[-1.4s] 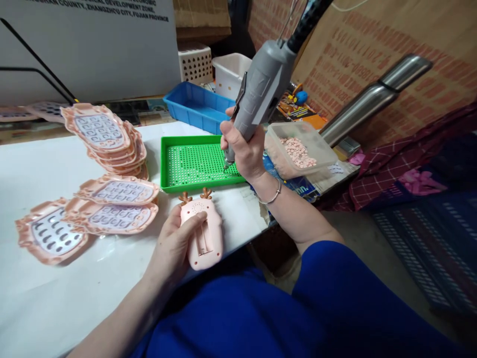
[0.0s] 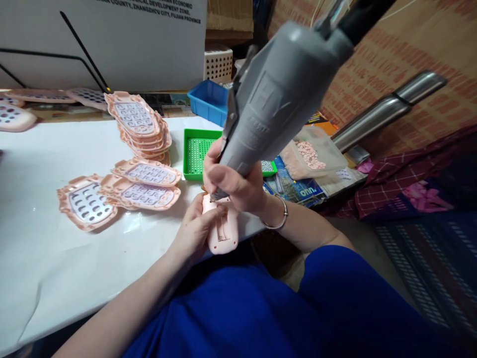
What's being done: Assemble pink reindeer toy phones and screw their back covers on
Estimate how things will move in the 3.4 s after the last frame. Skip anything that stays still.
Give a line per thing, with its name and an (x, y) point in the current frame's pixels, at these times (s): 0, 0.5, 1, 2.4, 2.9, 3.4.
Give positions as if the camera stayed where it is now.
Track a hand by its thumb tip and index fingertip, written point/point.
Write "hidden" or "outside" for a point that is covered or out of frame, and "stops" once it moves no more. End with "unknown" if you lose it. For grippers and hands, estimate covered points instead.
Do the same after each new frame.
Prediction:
pink reindeer toy phone: (221, 225) (221, 233) (217, 222) (216, 206) stops
grey electric screwdriver: (272, 104) (339, 51) (282, 99) (327, 139) (300, 104) (297, 109)
left hand: (230, 205)/(218, 195) (236, 219)/(224, 208) (224, 216)/(224, 205) (216, 203)/(216, 183) (223, 200)/(212, 183) (219, 200)/(210, 183)
right hand: (197, 163)/(201, 157) (258, 100)/(248, 100) (247, 115)/(248, 116) (274, 200)/(240, 174) (262, 118)/(259, 115) (261, 121)/(259, 122)

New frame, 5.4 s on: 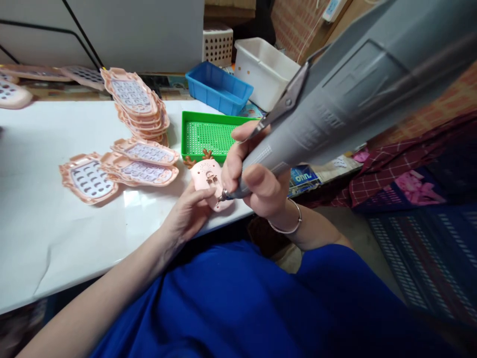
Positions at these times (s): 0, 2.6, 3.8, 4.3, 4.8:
pink reindeer toy phone: (211, 183) (175, 187) outside outside hidden
grey electric screwdriver: (350, 94) (313, 43) stops
pink phone front shell with keypad: (146, 152) (146, 152) (146, 151) (153, 153) (159, 151)
left hand: (220, 189)/(215, 164) (181, 211)/(167, 187) outside outside unknown
right hand: (231, 168)/(207, 138) (215, 189)/(223, 140) (126, 163)/(133, 161) (128, 168)/(129, 164) (135, 177)/(131, 143)

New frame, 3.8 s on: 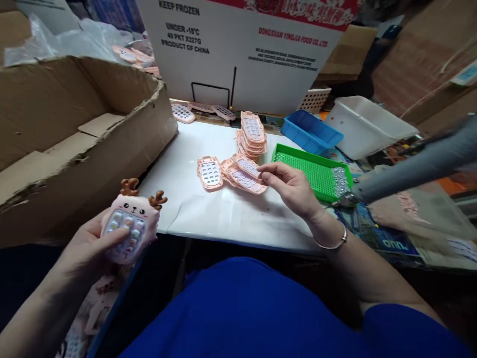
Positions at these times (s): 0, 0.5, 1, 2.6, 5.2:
pink reindeer toy phone: (130, 227) (62, 281) hidden hidden hidden
empty brown cardboard box: (71, 139) (71, 139) (71, 139) (71, 139) outside
pink phone front shell with keypad: (250, 167) (249, 169) (250, 168) (231, 164) hidden
left hand: (146, 224)/(139, 210) (80, 263)/(89, 258) unknown
right hand: (260, 174)/(256, 173) (251, 176)/(248, 173) (244, 183)/(247, 159) (236, 189)/(224, 157) (182, 96)/(167, 83)

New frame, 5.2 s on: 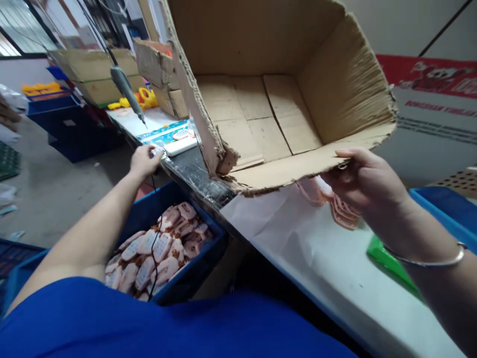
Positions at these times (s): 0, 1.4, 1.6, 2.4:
empty brown cardboard box: (272, 104) (242, 109) (239, 72) (189, 43)
white power bank with cable: (157, 152) hidden (200, 181) (163, 195)
right hand: (333, 154)/(338, 150) (319, 155)/(326, 156) (313, 128)/(318, 127) (256, 71)/(254, 72)

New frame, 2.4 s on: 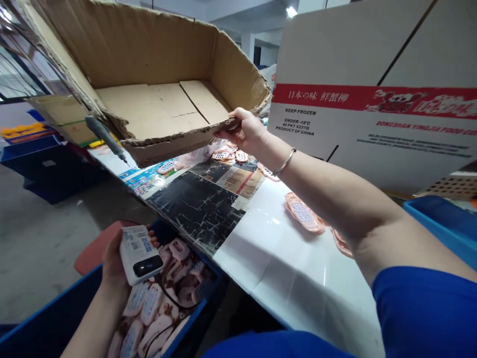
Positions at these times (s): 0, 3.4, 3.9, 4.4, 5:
white power bank with cable: (140, 254) (183, 216) (186, 215) (185, 215) (188, 218)
pink phone front shell with keyholes: (304, 213) hidden hidden hidden (283, 221)
left hand: (128, 232)/(145, 226) (168, 195)/(181, 196) (176, 197)/(185, 196) (173, 198)/(184, 196) (173, 202)/(191, 199)
right hand: (228, 113)/(226, 115) (161, 180)/(163, 178) (155, 170)/(151, 173) (204, 172)/(197, 156) (290, 230)/(284, 212)

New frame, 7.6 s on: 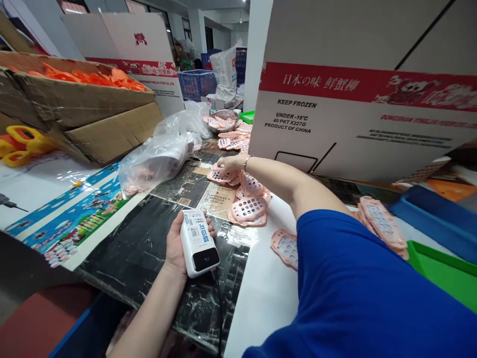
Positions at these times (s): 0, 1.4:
white power bank with cable: (198, 242) (215, 247)
pink phone front shell with keyholes: (223, 175) (267, 186)
left hand: (187, 212)/(205, 211) (206, 214)/(230, 217)
right hand: (217, 174)/(218, 171) (260, 196)/(267, 194)

